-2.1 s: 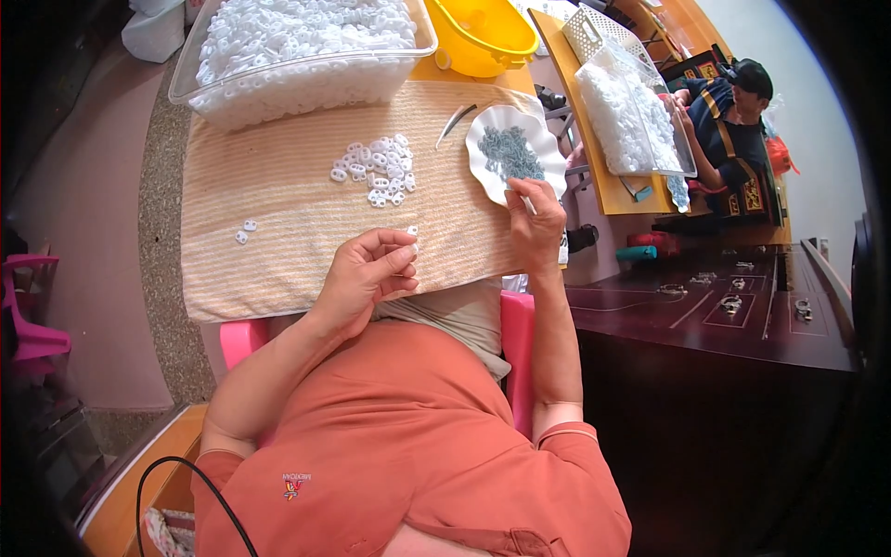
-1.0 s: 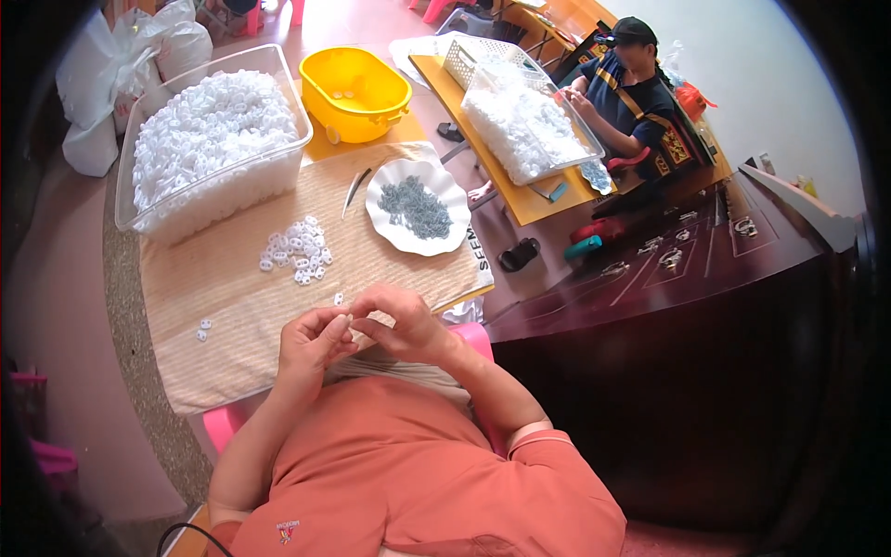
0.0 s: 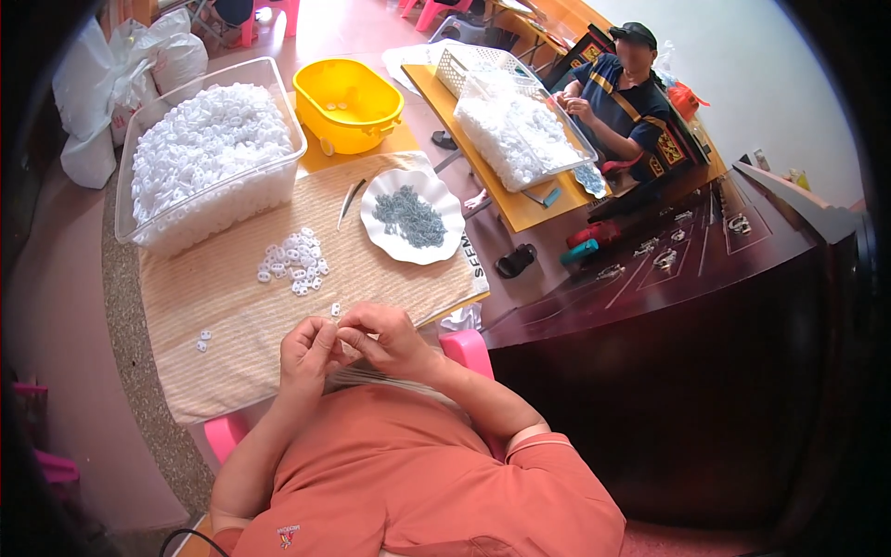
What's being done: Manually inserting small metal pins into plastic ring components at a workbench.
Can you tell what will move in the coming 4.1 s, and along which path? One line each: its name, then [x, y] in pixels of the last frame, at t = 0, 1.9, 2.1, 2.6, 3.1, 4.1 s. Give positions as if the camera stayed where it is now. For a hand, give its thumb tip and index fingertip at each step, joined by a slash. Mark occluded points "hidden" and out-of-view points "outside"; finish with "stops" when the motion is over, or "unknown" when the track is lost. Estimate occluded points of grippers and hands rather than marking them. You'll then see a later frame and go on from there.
left hand: [330, 325]/[338, 334] [324, 323]/[336, 343] [323, 323]/[333, 343] [327, 321]/[335, 338] [323, 319]/[337, 332] [330, 324]/[333, 312]
right hand: [346, 334]/[346, 328] [348, 341]/[338, 332] [354, 342]/[347, 337] [410, 241]/[415, 235] [342, 333]/[336, 321] [352, 317]/[349, 313]

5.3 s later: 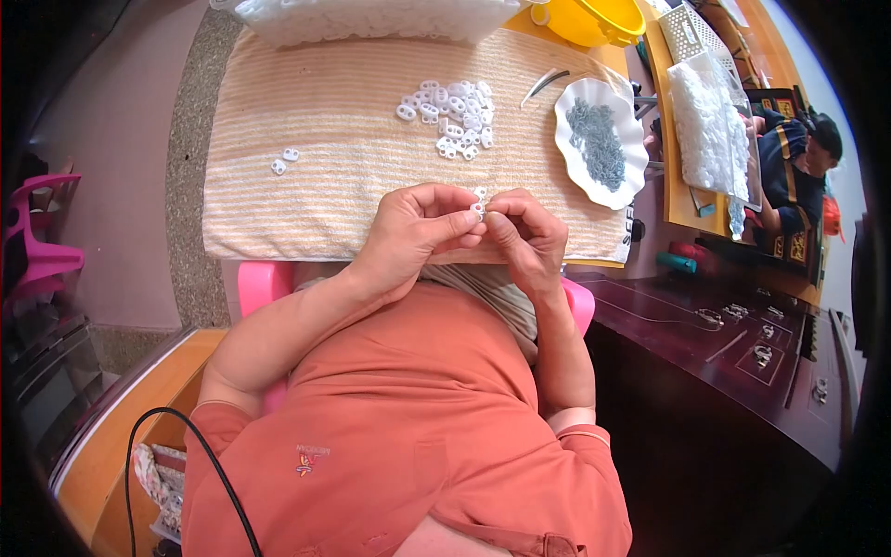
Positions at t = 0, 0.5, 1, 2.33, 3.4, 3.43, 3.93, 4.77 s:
white plastic ring base: [479, 210] [479, 214] [479, 215] [483, 217] [468, 195] stops
left hand: [471, 214]/[474, 202] [472, 218]/[475, 208] [472, 219]/[476, 209] [477, 221]/[480, 213] [458, 198]/[461, 187] stops
right hand: [490, 218]/[489, 212] [488, 221]/[487, 218] [491, 220]/[487, 219] [497, 218]/[495, 214] [464, 143]/[464, 131] [464, 143]/[464, 131] [522, 170]/[522, 158] [514, 182]/[519, 167]

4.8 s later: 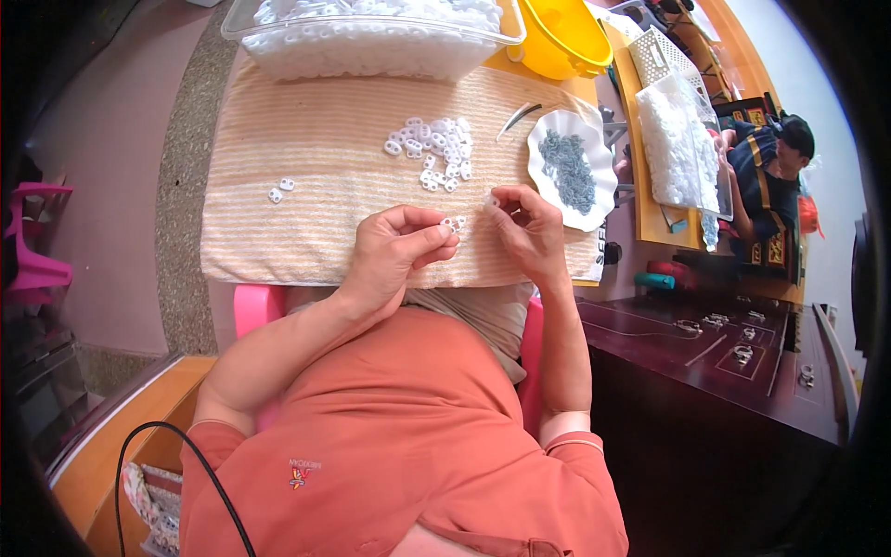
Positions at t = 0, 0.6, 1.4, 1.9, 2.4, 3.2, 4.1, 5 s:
white plastic ring base: [449, 224] [451, 227] [450, 229] [451, 231] [451, 231] [452, 232] [458, 236] [464, 243]
white plastic two-hole cover: [491, 202] [484, 209] [474, 220] [469, 224] [467, 227] hidden [466, 234] [469, 243]
right hand: [491, 210]/[495, 196] [504, 211]/[496, 194] [476, 233]/[472, 208] [472, 239]/[467, 212] [471, 239]/[465, 213] unknown

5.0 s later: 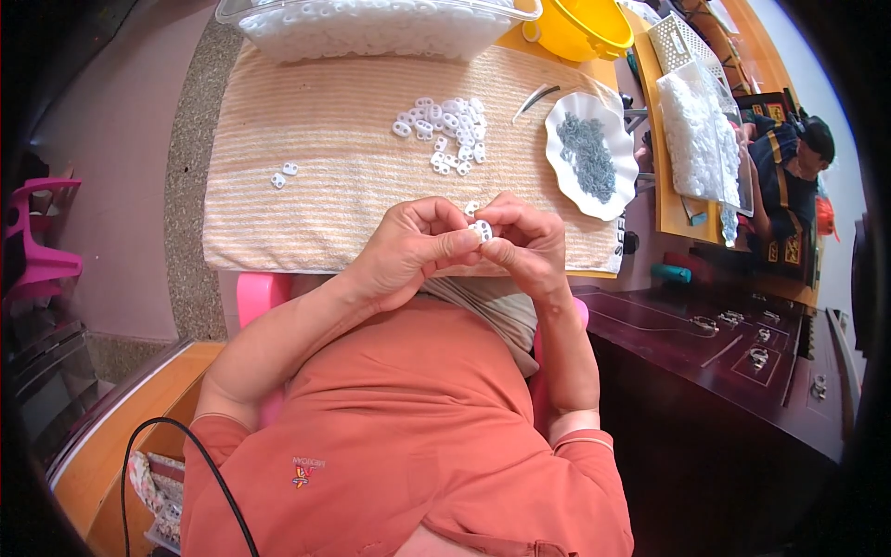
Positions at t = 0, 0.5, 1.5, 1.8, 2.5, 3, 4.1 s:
left hand: [470, 234]/[466, 234] [472, 238]/[467, 238] [464, 216]/[469, 219] [464, 221]/[470, 221] [464, 214]/[467, 215] [464, 207]/[464, 209] unknown
right hand: [485, 245]/[478, 214] [483, 254]/[478, 221] [588, 116]/[593, 110] [611, 43]/[615, 32] [484, 167]/[487, 157] [493, 143]/[492, 131] [490, 153]/[491, 145]

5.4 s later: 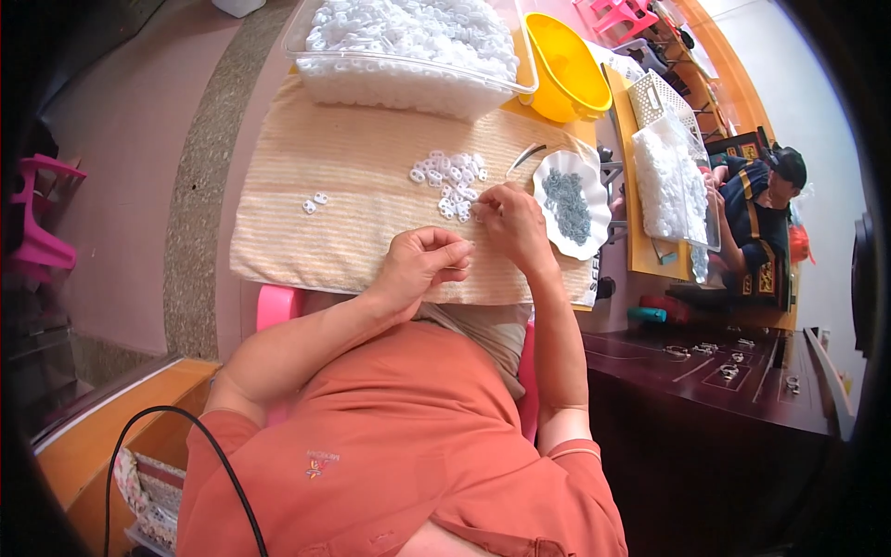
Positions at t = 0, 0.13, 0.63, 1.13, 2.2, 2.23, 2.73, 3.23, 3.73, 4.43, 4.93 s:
left hand: [465, 244]/[464, 246] [465, 244]/[464, 246] [463, 244]/[464, 245] [462, 244]/[464, 244] [470, 255]/[475, 259] [470, 257]/[476, 260] [474, 262]/[480, 257] stops
right hand: [484, 207]/[488, 201] [484, 207]/[488, 202] [491, 210]/[494, 206] [493, 206]/[495, 204] [485, 255]/[477, 252] [486, 257]/[478, 254] [541, 233]/[543, 225] [564, 214]/[564, 201] [563, 212]/[561, 205] [553, 213]/[559, 212] [560, 213]/[561, 205]

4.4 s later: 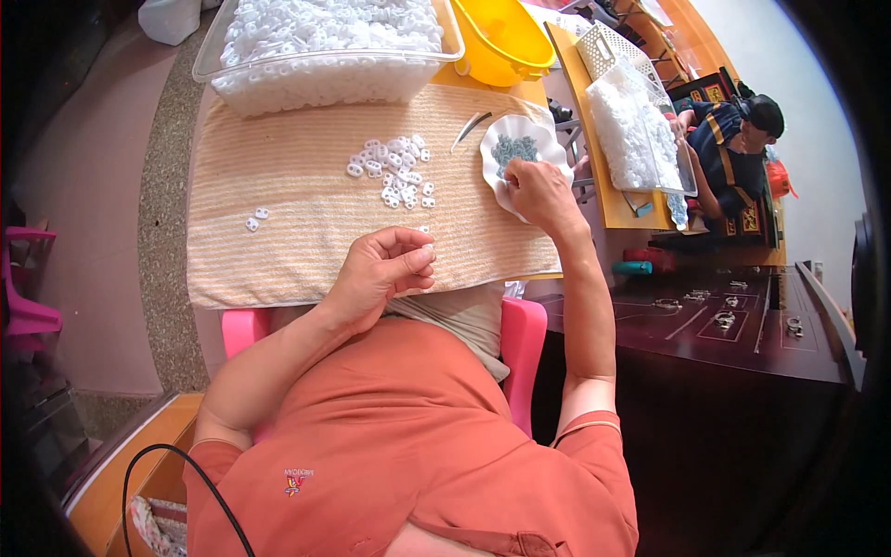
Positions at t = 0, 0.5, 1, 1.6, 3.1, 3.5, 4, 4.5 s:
right hand: [508, 182]/[515, 180] [517, 181]/[516, 172] [517, 181]/[511, 177] [522, 191]/[517, 180] [449, 248]/[449, 239] [443, 256]/[443, 247] [441, 262]/[440, 255] [438, 250]/[431, 246]

